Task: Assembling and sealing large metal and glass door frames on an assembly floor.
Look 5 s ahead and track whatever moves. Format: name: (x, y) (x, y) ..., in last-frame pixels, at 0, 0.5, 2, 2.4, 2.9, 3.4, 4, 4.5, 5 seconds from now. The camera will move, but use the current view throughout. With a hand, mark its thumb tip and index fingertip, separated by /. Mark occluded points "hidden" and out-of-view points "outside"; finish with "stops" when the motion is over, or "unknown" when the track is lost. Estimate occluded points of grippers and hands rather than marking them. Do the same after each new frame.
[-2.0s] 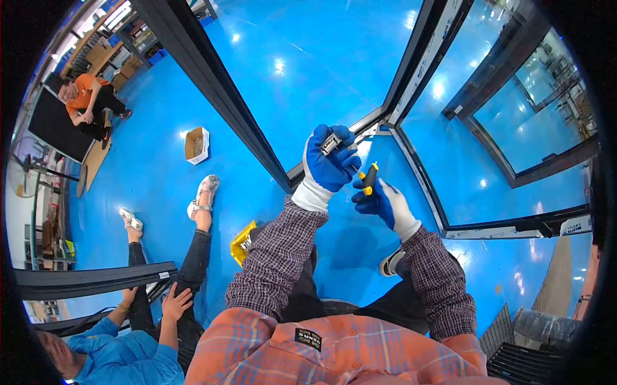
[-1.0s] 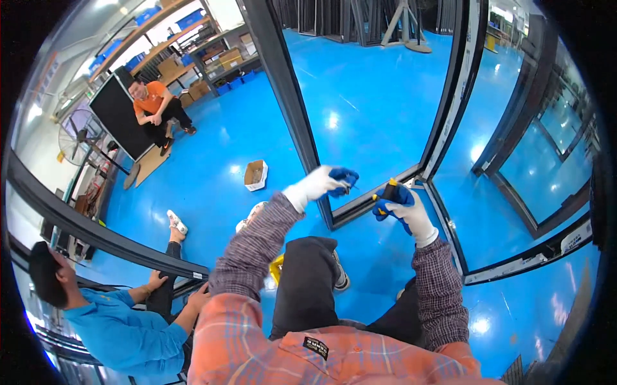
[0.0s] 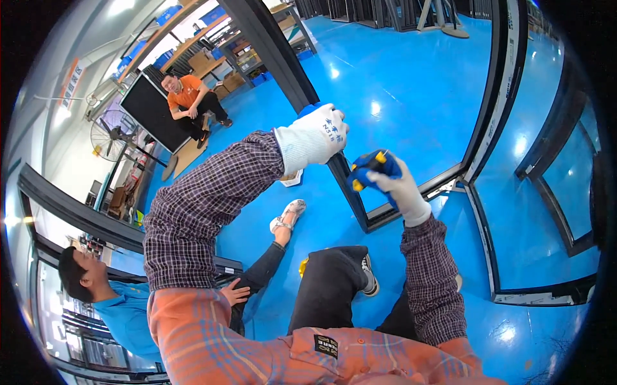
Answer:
yellow and black T-handle hex key: (372, 166) (383, 159) (382, 167) (390, 166) (381, 165) (384, 171) (387, 168) (387, 168) (390, 174)
left hand: (321, 149)/(331, 143) (340, 158)/(350, 151) (357, 160)/(352, 160) (360, 162)/(353, 161) (354, 163)/(346, 160) (361, 166)/(351, 165) stops
right hand: (365, 179)/(363, 160) (384, 152)/(372, 150) (382, 209)/(380, 191) (403, 175)/(404, 165) (397, 178)/(383, 158) (392, 203)/(379, 177) (405, 184)/(386, 168) (399, 186)/(391, 162) (392, 202)/(395, 194)

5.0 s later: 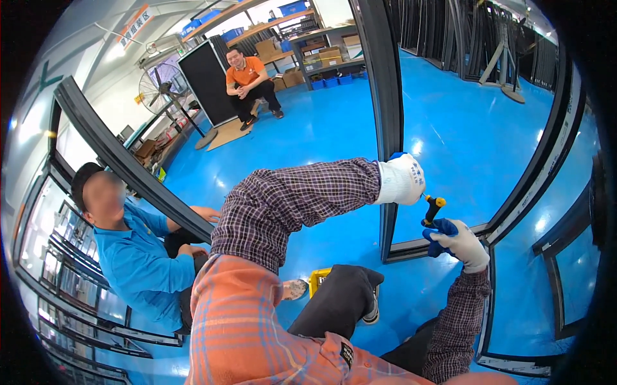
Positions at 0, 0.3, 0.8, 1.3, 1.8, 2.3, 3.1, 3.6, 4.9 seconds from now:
left hand: (412, 194)/(400, 191) (412, 195)/(401, 191) (413, 199)/(404, 195) (397, 219)/(406, 205) (405, 200)/(411, 178) (403, 194)/(410, 175) (401, 191)/(406, 172) (404, 186)/(417, 178) (406, 187)/(417, 178)
right hand: (428, 235)/(431, 229) (432, 235)/(428, 229) (442, 232)/(442, 215) (427, 221)/(420, 212) (429, 224)/(430, 206) (438, 216)/(439, 193) (430, 219)/(434, 200) (435, 219)/(433, 208) (449, 222)/(432, 226)

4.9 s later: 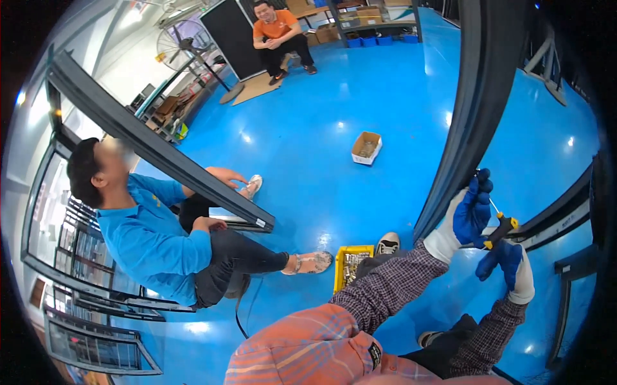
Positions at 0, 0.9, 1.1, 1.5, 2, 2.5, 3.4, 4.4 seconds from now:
yellow and black T-handle hex key: (502, 227) (500, 226) (501, 226) (497, 226) (498, 228) (495, 217) (447, 231) (430, 238)
left hand: (471, 181)/(484, 172) (467, 177)/(481, 168) (467, 178)/(481, 169) (466, 176)/(480, 168) (466, 178)/(480, 169) (472, 199)/(496, 174) (428, 202)/(430, 200) (412, 211)/(414, 210)
right hand: (512, 238)/(490, 233) (523, 238)/(502, 226) (510, 241)/(491, 233) (512, 240)/(496, 237) (505, 236)/(490, 231) (503, 216)/(492, 209) (445, 242)/(451, 223) (426, 243)/(426, 240)

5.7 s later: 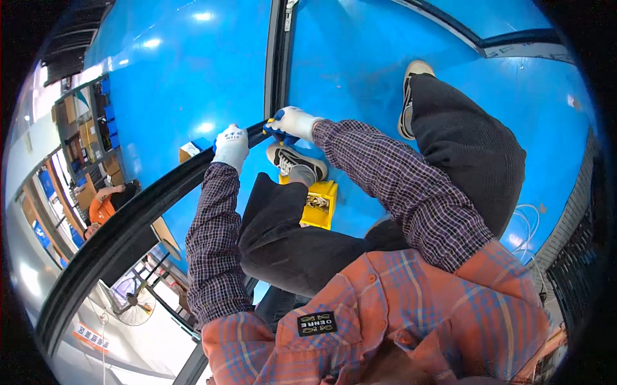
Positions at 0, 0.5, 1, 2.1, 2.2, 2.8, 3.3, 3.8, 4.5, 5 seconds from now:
yellow and black T-handle hex key: (271, 126) (304, 98) (320, 49) (342, 152) (353, 173) (406, 82) (354, 145) (380, 81) (332, 54) (344, 66)
small silver metal lock fitting: hidden hidden hidden hidden hidden hidden hidden hidden (296, 70) (289, 56)
left hand: (237, 148)/(239, 137) (245, 195)/(234, 179) (316, 199)/(318, 194) (308, 185)/(311, 186) (308, 187)/(311, 188) (299, 190)/(297, 188) (291, 203)/(286, 200) (280, 208)/(271, 206) (278, 69)/(286, 50) (277, 68)/(266, 43)
right hand: (272, 127)/(276, 131) (305, 94)/(302, 95) (323, 62)/(309, 53) (327, 149)/(315, 132) (340, 163)/(325, 149) (389, 105)/(378, 79) (349, 138)/(334, 124) (366, 80)/(357, 70) (329, 45)/(318, 40) (321, 45)/(316, 43)

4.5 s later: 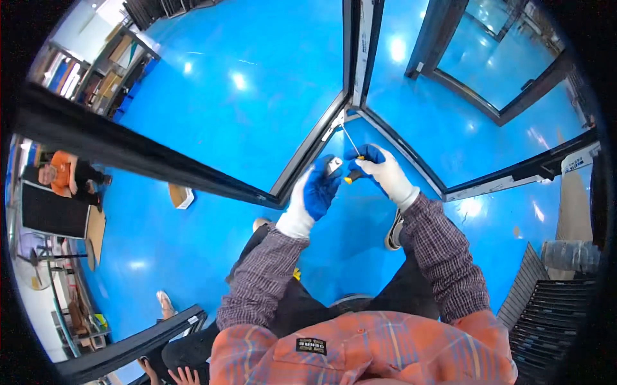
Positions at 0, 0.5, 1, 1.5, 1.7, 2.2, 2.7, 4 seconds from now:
yellow and black T-handle hex key: (358, 168) (364, 178) (364, 179) (364, 186) (345, 189) (348, 194) (360, 190) (364, 193)
small silver metal lock fitting: (333, 167) (337, 155) (336, 154) (323, 138) (308, 141) (313, 145) (314, 142) (321, 147)
left hand: (323, 159)/(334, 151) (327, 158)/(328, 139) (325, 166)/(336, 154) (307, 147)/(314, 139) (299, 151)/(309, 136) (296, 147)/(310, 136) (302, 147)/(314, 137) (309, 153)/(316, 143)
right hand: (360, 161)/(354, 155) (358, 159)/(354, 156) (358, 159)/(352, 151) (355, 165)/(346, 167) (344, 166)/(336, 164) (341, 174)/(334, 180) (342, 173)/(331, 181) (347, 173)/(334, 181)

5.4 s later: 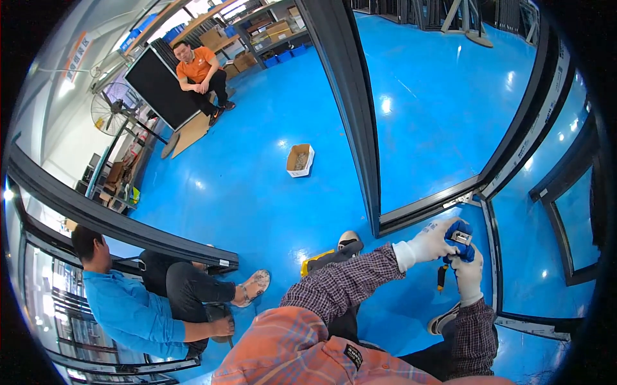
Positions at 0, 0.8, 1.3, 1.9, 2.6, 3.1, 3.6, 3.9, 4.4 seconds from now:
yellow and black T-handle hex key: (442, 275) (436, 273) (436, 267) (435, 266) (448, 268) (455, 270) (445, 250) (443, 251) (435, 247)
small silver metal lock fitting: (461, 237) (453, 236) (453, 231) (449, 222) (451, 215) (457, 216) (439, 193) (441, 198) (432, 205)
left hand: (454, 252)/(464, 226) (450, 245)/(459, 221) (448, 245)/(457, 222) (446, 234)/(454, 215) (444, 206)/(455, 209) (451, 220)/(457, 211) (437, 205)/(440, 185) (435, 199)/(440, 188) (430, 185)/(448, 197)
right hand: (454, 259)/(454, 245) (450, 253)/(451, 249) (447, 254)/(448, 253) (441, 259)/(440, 258) (453, 245)/(443, 244) (458, 245)/(450, 242) (455, 241)/(447, 238) (447, 247)/(441, 245) (452, 241)/(437, 236)

